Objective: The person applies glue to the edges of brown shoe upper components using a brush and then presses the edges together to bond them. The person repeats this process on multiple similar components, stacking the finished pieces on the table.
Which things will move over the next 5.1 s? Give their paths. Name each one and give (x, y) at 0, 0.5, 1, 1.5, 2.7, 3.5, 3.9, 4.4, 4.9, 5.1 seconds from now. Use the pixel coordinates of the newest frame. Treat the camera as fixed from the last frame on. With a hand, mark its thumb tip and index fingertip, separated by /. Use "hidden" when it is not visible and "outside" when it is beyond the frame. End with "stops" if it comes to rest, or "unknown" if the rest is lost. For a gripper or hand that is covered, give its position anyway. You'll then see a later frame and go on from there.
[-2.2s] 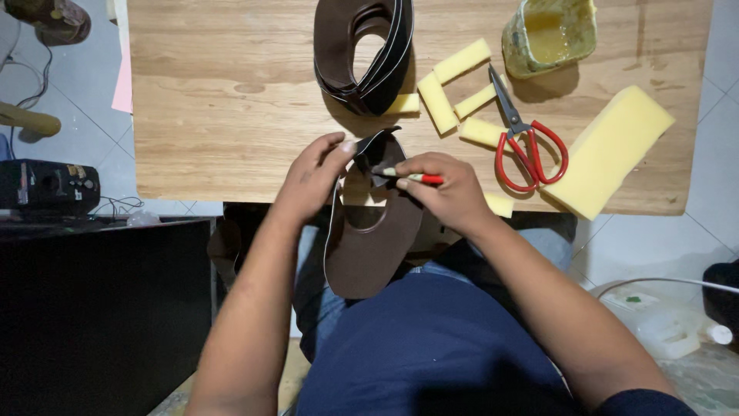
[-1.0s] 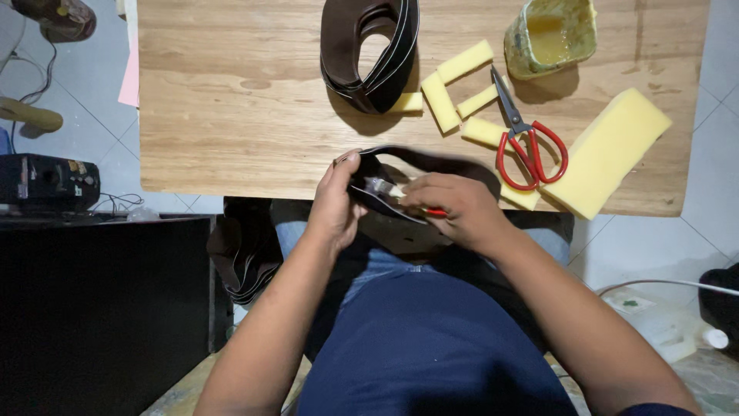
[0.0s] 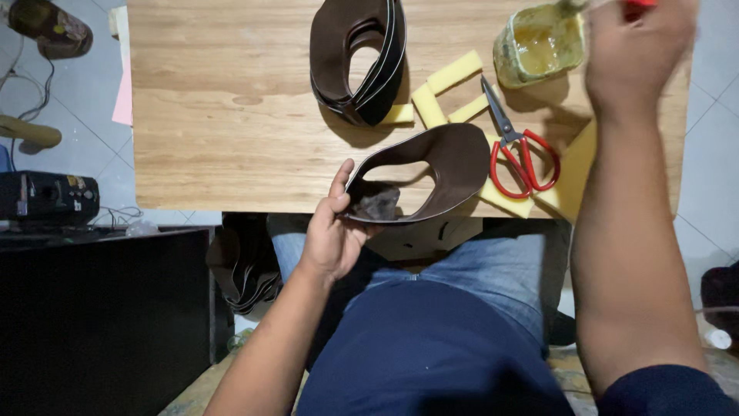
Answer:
brown and black shoe upper: (421, 173) (423, 166) (415, 194) (412, 205) (420, 188) (419, 189) (415, 188) (418, 208) (426, 198) (426, 198)
glue brush with red-tipped handle: (589, 6) (408, 192) (412, 227) (417, 232) (651, 4) (412, 197) (419, 187) (428, 189) (419, 203) (421, 204)
left hand: (344, 196)/(353, 162) (351, 202)/(355, 161) (353, 215)/(354, 164) (362, 222)/(355, 161) (349, 211)/(352, 172) (372, 222)/(358, 172) (375, 221)/(357, 166) (386, 230)/(358, 169) (368, 222)/(367, 176) (367, 222)/(366, 174)
right hand: (595, 25)/(607, 6) (413, 195)/(411, 181) (426, 212)/(420, 207) (430, 216)/(423, 214) (612, 20)/(621, 8) (414, 194)/(411, 189) (449, 183)/(437, 177) (449, 182)/(442, 180) (426, 215)/(422, 200) (429, 217)/(424, 200)

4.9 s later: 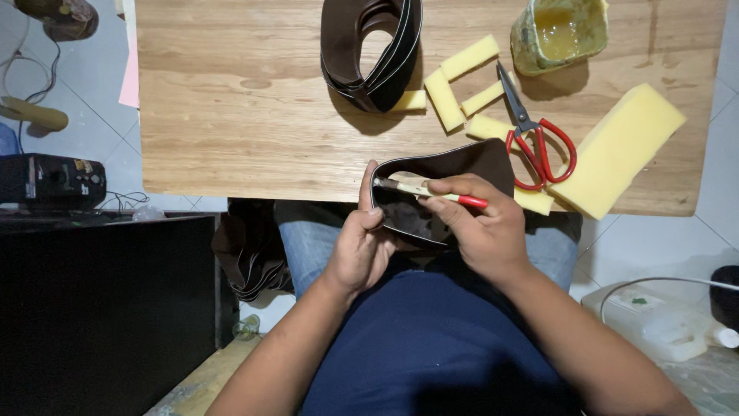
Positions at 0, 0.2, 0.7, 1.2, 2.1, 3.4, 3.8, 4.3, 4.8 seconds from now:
brown and black shoe upper: (436, 187) (437, 187) (435, 205) (424, 196) (406, 169) (358, 181) (362, 227) (360, 215) (361, 212)
glue brush with red-tipped handle: (430, 192) (432, 193) (424, 212) (467, 207) (445, 207) (463, 161) (449, 174) (438, 163) (529, 102)
left hand: (377, 211)/(377, 164) (376, 210)/(375, 162) (346, 194)/(376, 167) (357, 185)/(392, 160) (362, 194)/(376, 205) (405, 208)/(406, 205) (397, 200)/(394, 185) (404, 180)/(389, 174) (395, 184)/(383, 184)
right hand: (436, 204)/(433, 189) (440, 206)/(435, 190) (443, 220)/(434, 210) (460, 223)/(458, 207) (448, 223)/(447, 211) (465, 167)/(471, 158) (451, 170)/(454, 167) (449, 155)/(448, 151) (526, 111)/(540, 100)

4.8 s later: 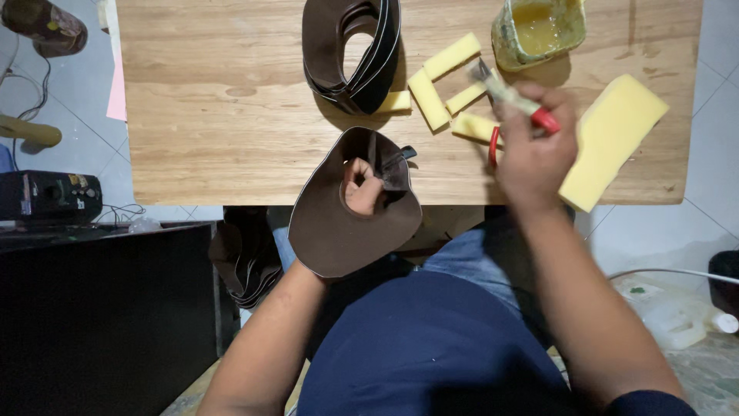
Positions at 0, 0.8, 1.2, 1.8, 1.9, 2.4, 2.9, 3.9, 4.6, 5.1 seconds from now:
brown and black shoe upper: (352, 214) (332, 159) (335, 136) (336, 137) (341, 132) (341, 149) (342, 200) (349, 195) (370, 209) (348, 175)
glue brush with red-tipped handle: (512, 97) (497, 101) (422, 155) (411, 152) (411, 151) (423, 172) (421, 160) (438, 167) (455, 189) (423, 184)
left hand: (384, 185)/(373, 186) (381, 173)/(370, 180) (372, 165)/(369, 169) (377, 158)/(367, 166) (379, 161)/(371, 170) (382, 174)/(376, 182) (379, 177)/(373, 169) (384, 174)/(385, 152) (401, 178)/(410, 157) (387, 183)/(381, 194)
right hand: (509, 106)/(523, 95) (497, 98)/(501, 94) (419, 169)/(417, 157) (422, 172)/(415, 159) (423, 171)/(419, 159) (424, 181)/(418, 171) (424, 179)/(420, 168) (437, 180)/(439, 171) (445, 194)/(449, 188) (423, 186)/(427, 181)

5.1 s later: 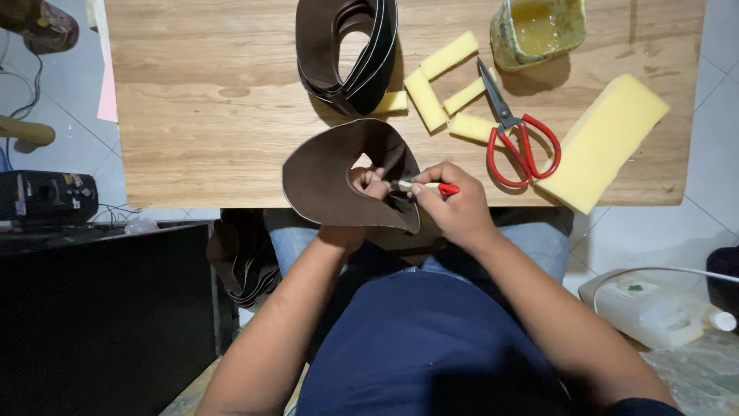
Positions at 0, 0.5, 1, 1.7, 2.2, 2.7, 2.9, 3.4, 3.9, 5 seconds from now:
brown and black shoe upper: (344, 176) (345, 162) (358, 165) (330, 195) (335, 209) (345, 197) (369, 184) (376, 172) (453, 77) outside
glue brush with red-tipped handle: (420, 186) (423, 165) (450, 162) (501, 135) (510, 126) stops
left hand: (384, 184)/(378, 195) (386, 180)/(380, 189) (391, 178)/(383, 188) (375, 196)/(376, 201) (388, 215)/(383, 214) (390, 208)/(389, 204) (420, 200)/(418, 195) (422, 192)/(420, 187) (363, 161)/(375, 164) (324, 135)/(315, 145)
right hand: (420, 188)/(424, 182) (418, 162)/(420, 160) (444, 159)/(444, 151) (509, 120)/(529, 106) (469, 170)/(468, 131) (730, 231)/outside (563, 186)/(553, 167) (510, 202)/(510, 213) (603, 126)/(594, 139) outside

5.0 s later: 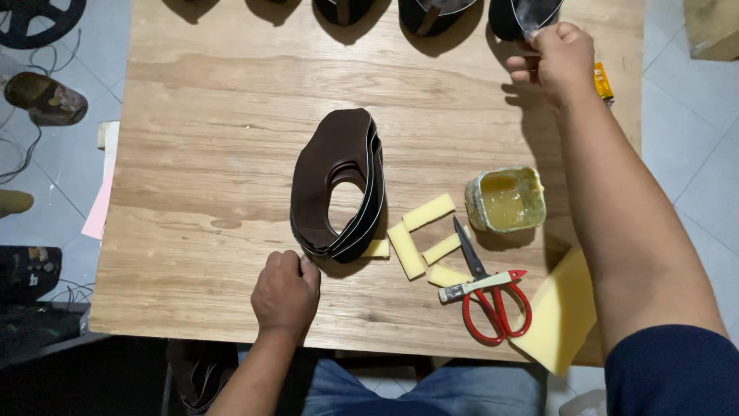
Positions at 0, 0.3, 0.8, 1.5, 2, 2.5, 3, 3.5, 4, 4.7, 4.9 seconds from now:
brown and black shoe upper: (525, 16) (515, 30) (515, 30) hidden hidden hidden hidden hidden hidden hidden hidden
left hand: (308, 261)/(298, 270) (309, 261)/(297, 269) (310, 257)/(299, 260) (312, 297)/(247, 235) (309, 263)/(234, 227) (308, 293)/(267, 230) (275, 260)/(255, 236) (209, 304)/(209, 305) (210, 314)/(207, 307) (338, 241)/(328, 216) (336, 219)/(338, 213)
right hand: (536, 29)/(531, 35) (528, 44)/(516, 57) outside (462, 320)/(448, 330) (455, 318)/(444, 317) (453, 319)/(445, 314) (451, 317)/(443, 317) (456, 318)/(449, 315) (458, 322)/(452, 322) outside/(418, 413) outside

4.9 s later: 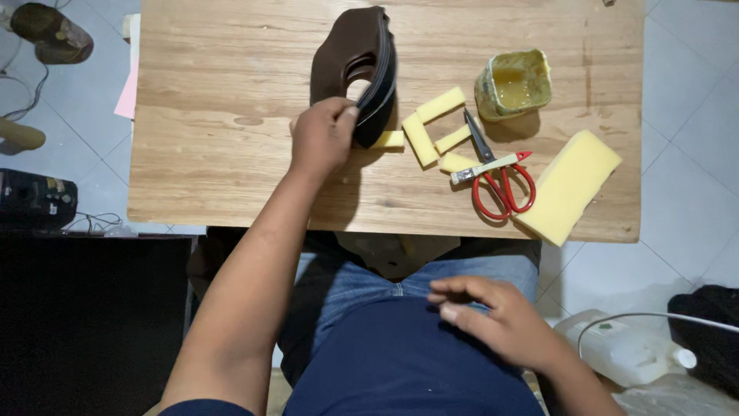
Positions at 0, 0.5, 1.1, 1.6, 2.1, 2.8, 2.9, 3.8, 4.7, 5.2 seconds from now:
brown and black shoe upper: (350, 69) (358, 93) (356, 113) (322, 119) (218, 146) (291, 181) (317, 185) (339, 214) (343, 188) (343, 187)
stack of brown and black shoe uppers: (358, 79) (354, 107) (372, 115) (375, 111) (373, 118) (324, 65) stops
left hand: (354, 108)/(355, 107) (345, 128)/(349, 129) (341, 159)/(345, 157) (308, 168)/(318, 163) (205, 183)/(211, 174) (299, 211)/(303, 187) (312, 207)/(337, 185) (403, 204)/(403, 183) (387, 178)/(391, 156) (380, 181)/(390, 162)
right hand: (450, 313)/(438, 288) (413, 216)/(408, 214) (370, 148)/(386, 122) (348, 148)/(352, 130) (393, 143)/(410, 128) (343, 208)/(361, 157) (346, 228)/(361, 164) (429, 185)/(427, 185) (495, 165)/(505, 163) (495, 173)/(506, 159)

